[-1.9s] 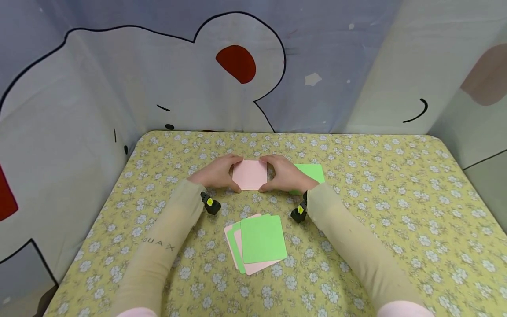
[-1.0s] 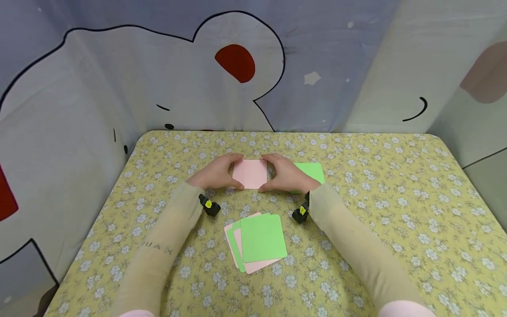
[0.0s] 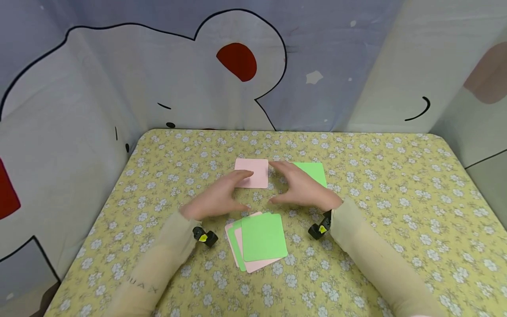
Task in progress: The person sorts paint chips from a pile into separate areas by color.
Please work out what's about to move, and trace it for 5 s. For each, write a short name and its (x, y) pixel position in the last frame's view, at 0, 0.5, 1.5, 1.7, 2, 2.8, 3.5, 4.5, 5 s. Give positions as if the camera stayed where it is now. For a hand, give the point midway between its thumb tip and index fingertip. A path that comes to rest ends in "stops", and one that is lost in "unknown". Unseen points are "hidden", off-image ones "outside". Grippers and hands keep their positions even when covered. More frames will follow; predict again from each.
green square paint chip: (264, 237) (264, 237) (264, 237) (264, 237) (264, 237) (265, 237) (267, 233) (277, 222) (283, 217)
left hand: (249, 190) (254, 204) (257, 226) (257, 231) (256, 232) (257, 234) (258, 231) (263, 220) (269, 214)
right hand: (266, 180) (270, 188) (276, 208) (276, 213) (274, 222) (272, 237) (273, 233) (284, 220) (290, 216)

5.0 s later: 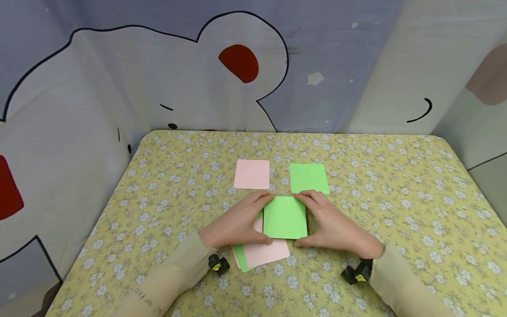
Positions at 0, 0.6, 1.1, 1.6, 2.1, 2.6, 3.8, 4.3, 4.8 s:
green square paint chip: (284, 217) (293, 208) (300, 199) (306, 193) (310, 188) (311, 177) stops
left hand: (271, 215) (278, 206) (285, 197) (291, 192) (295, 187) (298, 177) (293, 175) (287, 178) (277, 185)
right hand: (291, 216) (299, 208) (308, 199) (312, 193) (314, 188) (315, 177) (311, 176) (309, 180) (304, 187)

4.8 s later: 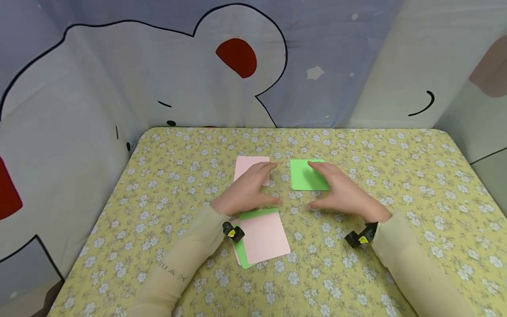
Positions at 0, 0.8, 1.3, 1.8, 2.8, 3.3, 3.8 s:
pink square paint chip: (264, 238) (264, 238) (264, 238) (264, 238) (264, 238) (265, 237) (267, 225)
left hand: (277, 182) (269, 210) (260, 230) (257, 238) (259, 238) (260, 238) (259, 227)
right hand: (304, 184) (290, 201) (284, 212) (274, 228) (270, 233) (271, 235) (272, 223)

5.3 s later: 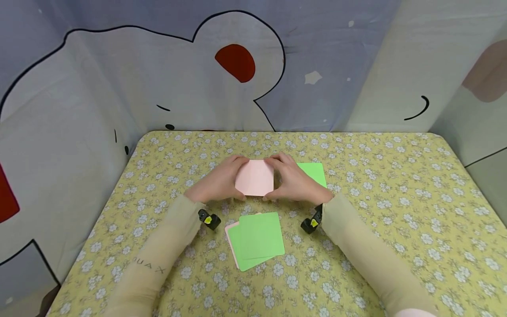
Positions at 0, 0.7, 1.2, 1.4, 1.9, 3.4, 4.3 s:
right hand: (261, 178) (257, 173) (257, 173) (257, 172) (258, 171) (267, 191) (269, 207)

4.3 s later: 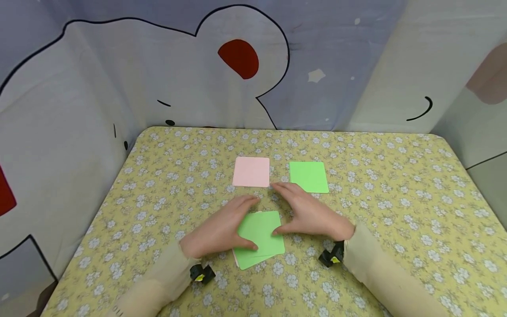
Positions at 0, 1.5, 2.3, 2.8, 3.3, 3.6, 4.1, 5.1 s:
green square paint chip: (261, 233) (260, 236) (262, 235) (266, 231) (269, 224) (275, 219) (289, 207) (310, 181)
left hand: (256, 221) (253, 233) (254, 234) (256, 230) (258, 222) (265, 217) (279, 205) (298, 182)
right hand: (270, 206) (267, 230) (266, 235) (269, 230) (274, 223) (278, 218) (291, 206) (310, 182)

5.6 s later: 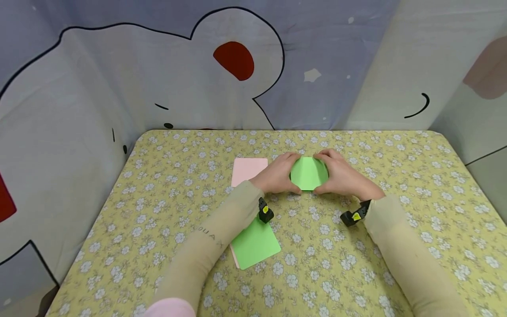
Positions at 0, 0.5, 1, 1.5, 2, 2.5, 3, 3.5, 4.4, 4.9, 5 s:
left hand: (299, 173) (298, 175) (297, 174) (292, 171) (281, 177) (272, 190) (264, 200) (260, 213) (250, 239) stops
right hand: (310, 173) (306, 175) (308, 174) (307, 175) (304, 178) (296, 186) (288, 196) (281, 204) (260, 228) (263, 232) (263, 232)

